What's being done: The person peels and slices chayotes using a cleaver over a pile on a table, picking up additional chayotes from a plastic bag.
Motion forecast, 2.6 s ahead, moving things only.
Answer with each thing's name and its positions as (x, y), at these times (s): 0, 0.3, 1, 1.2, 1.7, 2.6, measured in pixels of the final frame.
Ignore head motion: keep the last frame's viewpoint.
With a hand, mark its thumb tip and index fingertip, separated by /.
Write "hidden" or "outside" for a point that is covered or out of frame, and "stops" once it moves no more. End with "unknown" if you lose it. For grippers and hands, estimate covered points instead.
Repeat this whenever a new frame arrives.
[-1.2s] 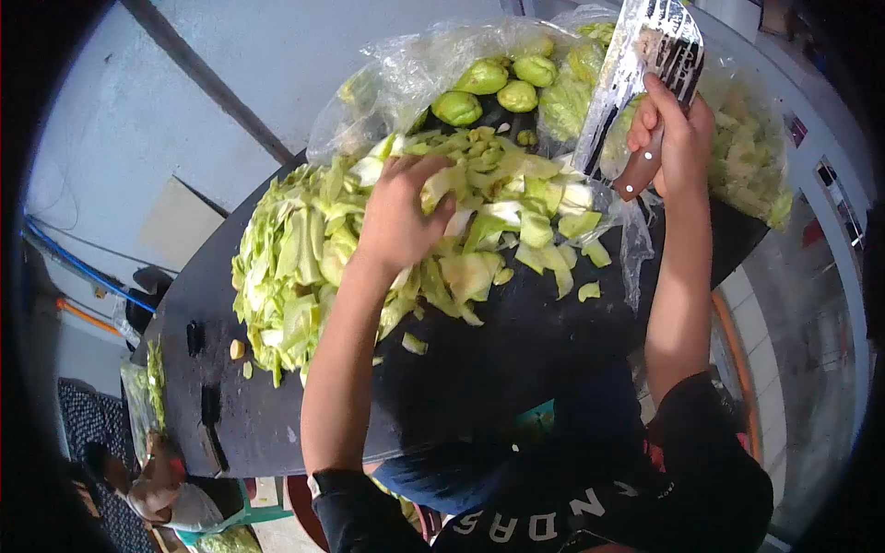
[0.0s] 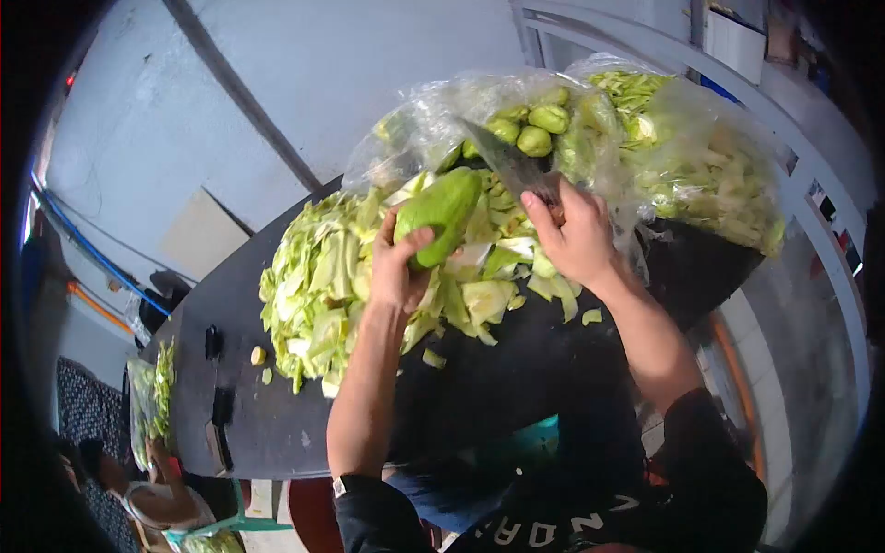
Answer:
cleaver with wooden handle: (514, 169) (415, 247) (436, 240) (408, 292) (392, 345) (401, 288)
large green chayote: (438, 216) (387, 273) (317, 289) (343, 300) (380, 287) (374, 318)
left hand: (429, 232)/(418, 201) (393, 315)/(362, 264) (277, 315)/(303, 267) (372, 316)/(342, 274) (406, 298)/(357, 273) (334, 301)/(358, 279)
right hand: (529, 197)/(541, 197) (448, 274)/(447, 260) (462, 258)/(465, 249) (454, 295)/(440, 281) (428, 344)/(419, 340) (444, 290)/(438, 288)

